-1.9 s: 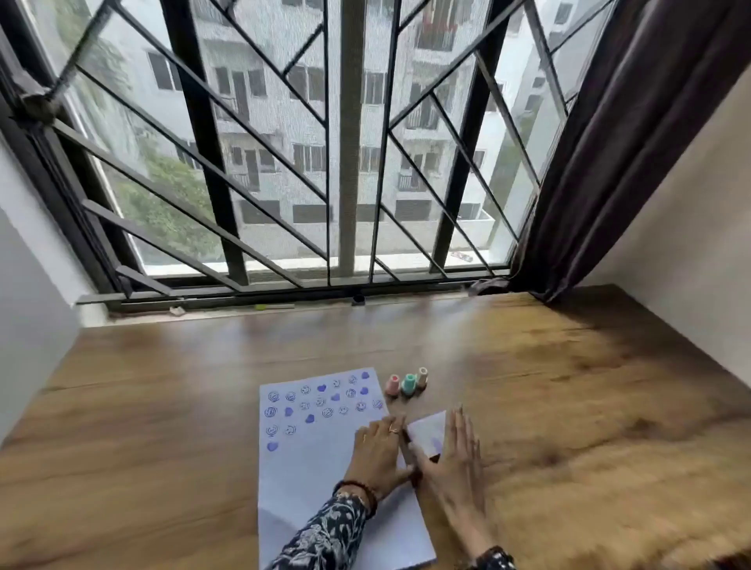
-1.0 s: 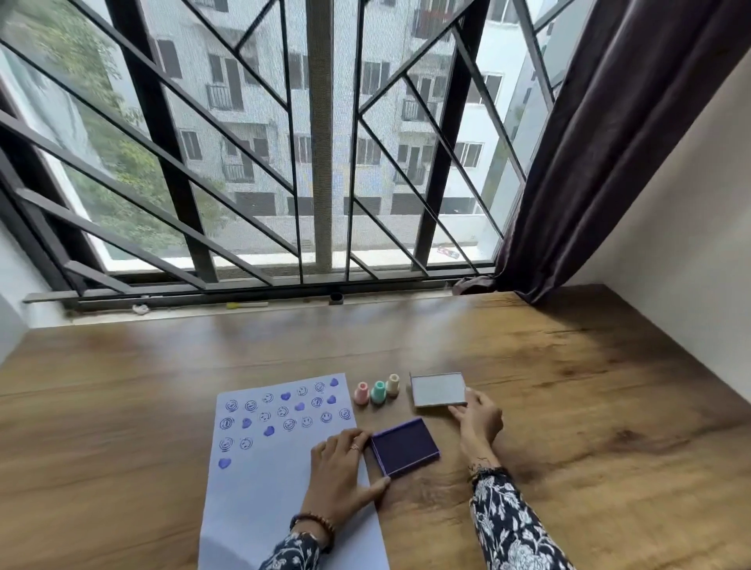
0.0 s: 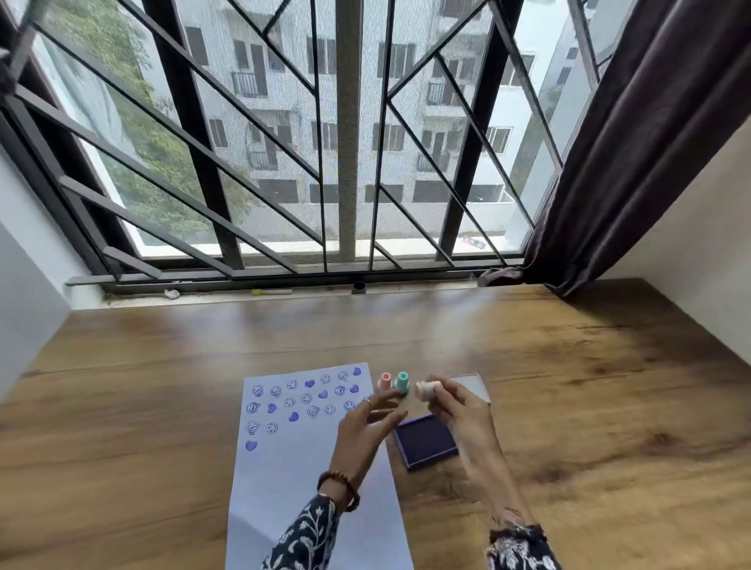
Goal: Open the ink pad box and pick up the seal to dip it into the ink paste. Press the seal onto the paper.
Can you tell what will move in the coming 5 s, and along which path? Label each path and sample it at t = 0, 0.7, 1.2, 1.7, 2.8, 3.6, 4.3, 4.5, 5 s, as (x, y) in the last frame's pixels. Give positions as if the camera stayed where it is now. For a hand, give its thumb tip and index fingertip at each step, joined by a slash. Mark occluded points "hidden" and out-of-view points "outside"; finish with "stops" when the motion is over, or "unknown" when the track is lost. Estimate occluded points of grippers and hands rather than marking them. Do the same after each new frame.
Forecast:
cream stamp: (428, 390) (434, 436) (426, 444) (412, 448) (281, 436) (289, 421) (307, 442) (298, 455) (336, 443)
cream stamp cap: hidden (406, 433) (387, 435) (387, 427) (239, 470) (240, 465) (244, 458) (277, 458) (330, 442)
left hand: (408, 414)/(406, 397) (412, 439)/(414, 431) (389, 438)/(394, 435) (389, 431)/(392, 426) (244, 477)/(245, 458) (245, 474)/(243, 454) (249, 470)/(244, 453) (278, 469)/(278, 451) (345, 455)/(347, 443)
right hand: (434, 388)/(427, 377) (444, 432)/(429, 431) (424, 440)/(422, 442) (416, 438)/(412, 434) (283, 431)/(282, 432) (295, 428)/(303, 424) (308, 441)/(304, 437) (296, 457)/(296, 445) (335, 446)/(335, 427)

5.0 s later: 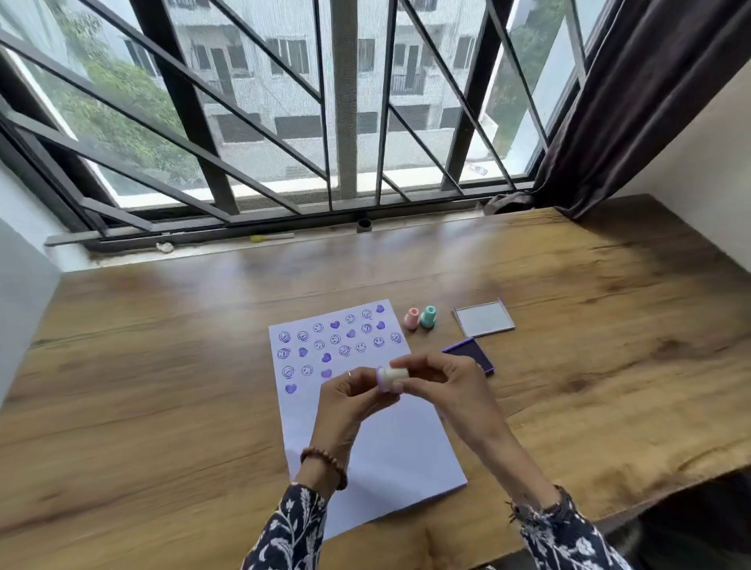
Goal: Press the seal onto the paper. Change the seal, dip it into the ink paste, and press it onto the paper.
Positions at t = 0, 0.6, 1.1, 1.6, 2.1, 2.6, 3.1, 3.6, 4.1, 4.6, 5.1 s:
cream stamp: (394, 378) (444, 369) (408, 373) (402, 371) (444, 330) (446, 322) (448, 315) (450, 309) stops
teal stamp: (428, 316) (428, 316) (428, 316) (428, 316) (428, 316) (429, 314) (452, 311) (471, 339) (455, 374) (449, 373) (430, 371)
cream stamp cap: (381, 378) (408, 373) (405, 376) hidden hidden hidden hidden hidden hidden hidden hidden
teal stamp cap: hidden hidden hidden hidden hidden hidden (440, 311) (430, 344) (421, 351) (419, 351) (332, 388)
left hand: (397, 389)/(399, 378) (409, 389)/(399, 357) (410, 378)/(407, 367) (406, 378)/(395, 355) (417, 358)/(397, 324) (410, 350)/(385, 321) (442, 321)/(436, 306) (435, 345)/(433, 338) (422, 353)/(422, 352) (418, 354)/(419, 352) (340, 395)/(336, 384)
right hand: (392, 382)/(391, 364) (441, 367)/(442, 362) (411, 366)/(410, 363) (413, 362)/(405, 362) (441, 330)/(443, 321) (430, 309)/(420, 294) (452, 311)/(447, 305) (483, 339)/(473, 331) (452, 375)/(452, 369) (450, 368)/(447, 367) (427, 370)/(426, 362)

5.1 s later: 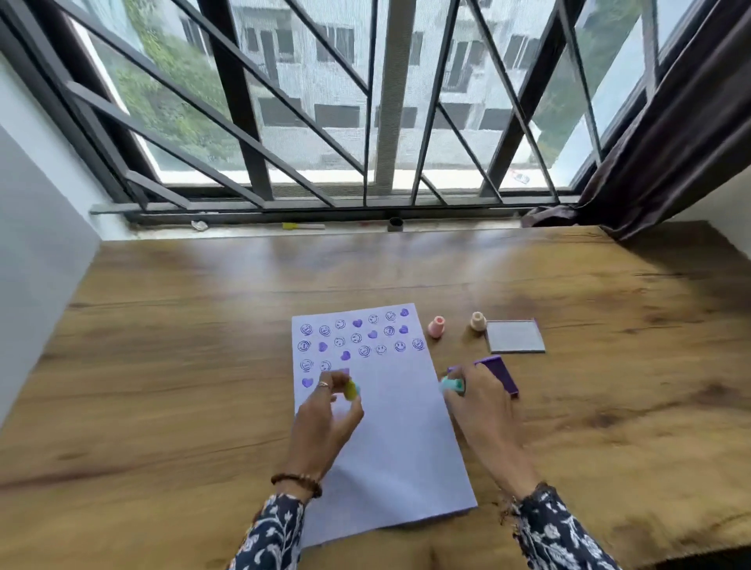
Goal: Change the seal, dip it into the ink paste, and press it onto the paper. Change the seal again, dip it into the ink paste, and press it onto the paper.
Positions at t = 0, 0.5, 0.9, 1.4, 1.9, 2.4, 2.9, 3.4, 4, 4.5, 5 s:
teal stamp: (452, 384) (331, 385) (329, 379) (329, 379) (355, 423) (419, 403) (467, 349) (467, 343) (468, 336) stops
pink stamp: (437, 327) (437, 327) (437, 327) (437, 327) (437, 327) (437, 327) (437, 327) (438, 327) (455, 351) (492, 397) (473, 395)
teal stamp cap: (351, 389) (294, 412) (294, 404) (291, 404) (334, 414) (406, 401) hidden hidden hidden hidden hidden
pink stamp cap: hidden hidden hidden hidden hidden hidden hidden hidden (446, 349) (444, 385) (456, 413)
left hand: (358, 397)/(356, 386) (303, 419)/(297, 399) (301, 412)/(294, 397) (301, 410)/(292, 397) (331, 415)/(336, 410) (400, 406)/(408, 400) (451, 360)/(445, 338) (426, 359)/(424, 342) (455, 357)/(451, 344) (450, 391)/(444, 377) (458, 423)/(458, 402)
right hand: (450, 383)/(449, 374) (328, 383)/(334, 376) (336, 375)/(335, 371) (334, 379)/(336, 373) (352, 427)/(349, 420) (415, 407)/(417, 389) (467, 347)/(467, 342) (445, 317)/(439, 312) (464, 344)/(454, 346) (494, 391)/(490, 388) (474, 383)/(473, 382)

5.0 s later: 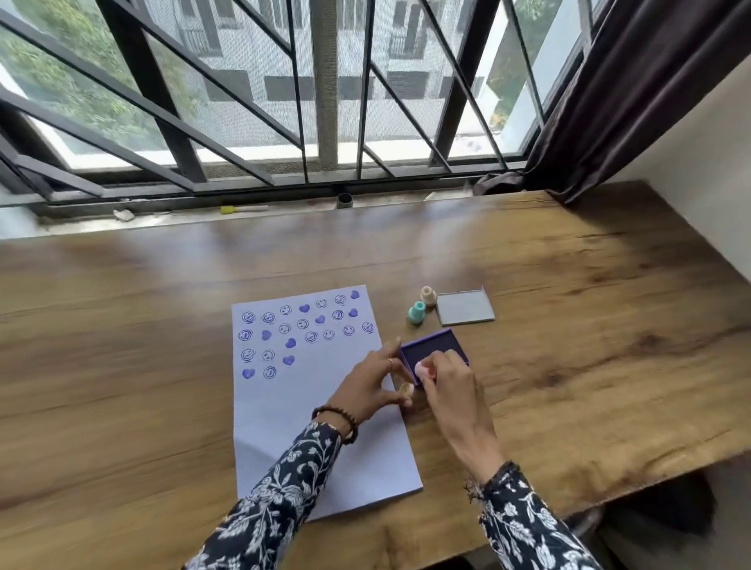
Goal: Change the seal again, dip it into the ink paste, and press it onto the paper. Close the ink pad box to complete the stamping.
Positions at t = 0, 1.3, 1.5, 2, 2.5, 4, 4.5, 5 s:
pink stamp: (424, 371) (315, 358) (307, 355) (312, 353) (314, 344) (384, 301) (390, 304) (392, 302)
pink stamp cap: (406, 391) (276, 402) (276, 402) (272, 403) (266, 400) hidden hidden hidden
left hand: (408, 401)/(408, 379) (287, 412)/(279, 396) (286, 412)/(276, 396) (285, 410)/(278, 394) (281, 413)/(275, 396) (391, 309)/(376, 292) (394, 313)/(381, 292) (421, 364)/(391, 326)
right hand: (422, 360)/(421, 359) (310, 353)/(312, 351) (306, 348)/(313, 344) (318, 350)/(317, 348) (313, 348)/(314, 344) (410, 306)/(406, 295) (435, 312)/(435, 287) (489, 313)/(496, 307)

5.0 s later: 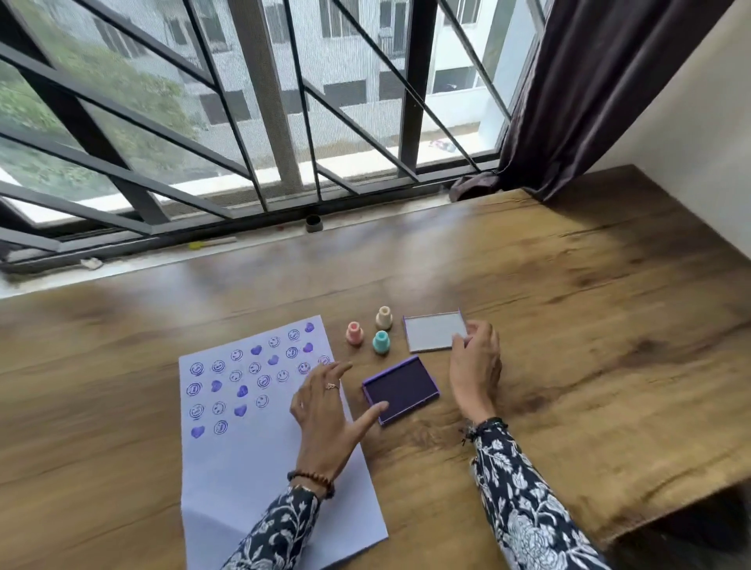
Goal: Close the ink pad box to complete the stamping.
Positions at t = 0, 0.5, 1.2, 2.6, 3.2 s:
white ink pad lid: (435, 331) (452, 335) (396, 402) (401, 388) (392, 375)
left hand: (384, 401)/(350, 361) (386, 415)/(360, 371) (366, 416)/(362, 376) (381, 415)/(359, 373) (381, 414)/(357, 364)
right hand: (460, 334)/(467, 326) (489, 342)/(490, 343) (363, 435)/(365, 428) (385, 415)/(407, 364) (370, 399)/(402, 358)

